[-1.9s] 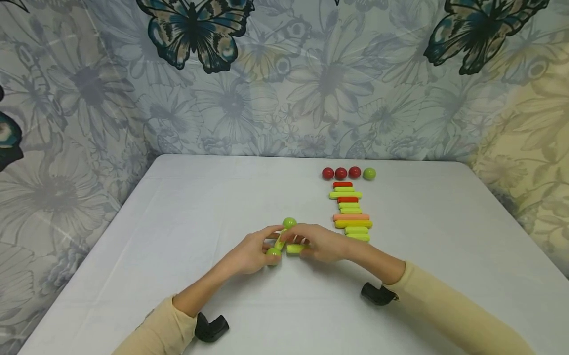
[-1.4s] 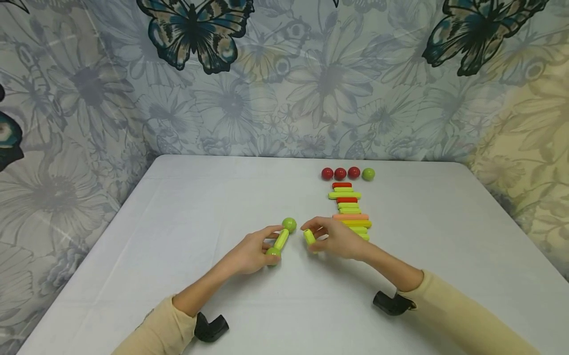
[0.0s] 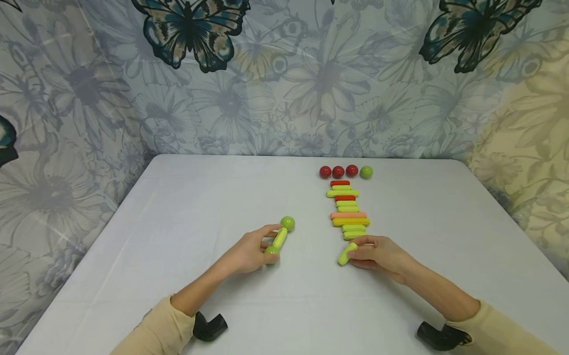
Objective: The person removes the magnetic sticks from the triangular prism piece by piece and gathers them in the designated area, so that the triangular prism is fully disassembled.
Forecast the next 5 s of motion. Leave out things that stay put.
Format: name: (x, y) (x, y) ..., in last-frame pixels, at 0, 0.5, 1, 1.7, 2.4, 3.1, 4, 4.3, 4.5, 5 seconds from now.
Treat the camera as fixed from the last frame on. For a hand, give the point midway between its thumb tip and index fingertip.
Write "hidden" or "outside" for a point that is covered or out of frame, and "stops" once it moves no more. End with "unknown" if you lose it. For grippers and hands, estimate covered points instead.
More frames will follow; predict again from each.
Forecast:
short lime-green magnetic stick: (348, 254) (355, 248) stops
right hand: (357, 250) (368, 247) (373, 245) (377, 244) (375, 232) (324, 219) (304, 217) (303, 219) stops

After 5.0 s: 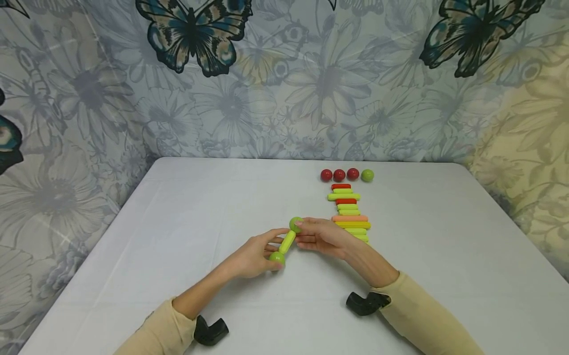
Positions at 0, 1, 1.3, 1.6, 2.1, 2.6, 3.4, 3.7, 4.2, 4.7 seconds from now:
green magnetic ball: (296, 225) (302, 218) (304, 217) (303, 216) (306, 212) (323, 203) (364, 189) (373, 185) (384, 182) (381, 179)
right hand: (303, 225) (309, 215) (311, 211) (310, 212) (314, 207) (332, 200) (377, 185) (384, 181) (394, 179) (395, 175)

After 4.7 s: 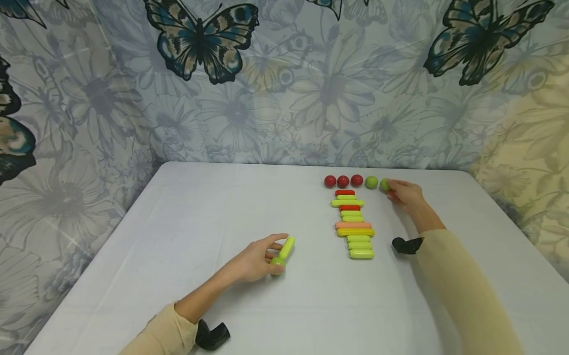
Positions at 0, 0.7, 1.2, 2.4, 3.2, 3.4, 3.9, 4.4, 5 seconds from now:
right hand: (399, 181) (398, 180) (397, 179) (408, 176) (383, 183) (368, 193) (327, 228) (299, 247) (292, 250)

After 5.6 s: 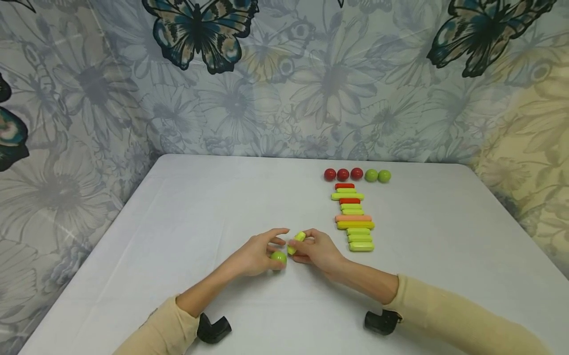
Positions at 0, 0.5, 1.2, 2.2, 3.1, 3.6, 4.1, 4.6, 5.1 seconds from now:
short lime-green magnetic stick: (296, 243) (312, 244) (344, 253) (364, 256) stops
green magnetic ball: (278, 259) (279, 260) (279, 259) (279, 258) (280, 258) (281, 234) (297, 193) (304, 181) (313, 178)
left hand: (295, 249) (295, 250) (295, 250) (296, 249) (296, 247) (295, 225) (308, 187) (316, 175) (323, 171)
right hand: (300, 241) (322, 238) (357, 248) (380, 257) (385, 255) (374, 264) (371, 267) stops

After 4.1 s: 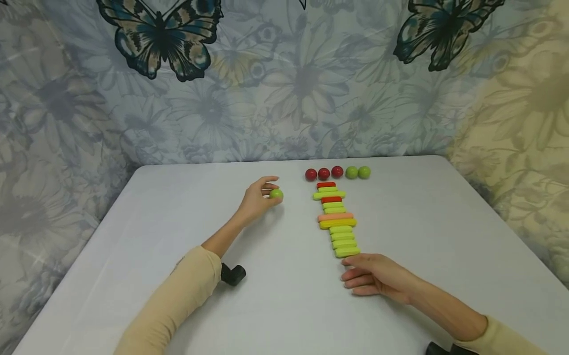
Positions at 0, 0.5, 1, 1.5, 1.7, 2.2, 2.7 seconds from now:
green magnetic ball: (276, 195) (284, 182) (293, 179) (297, 177) stops
left hand: (287, 189) (295, 176) (302, 172) stops

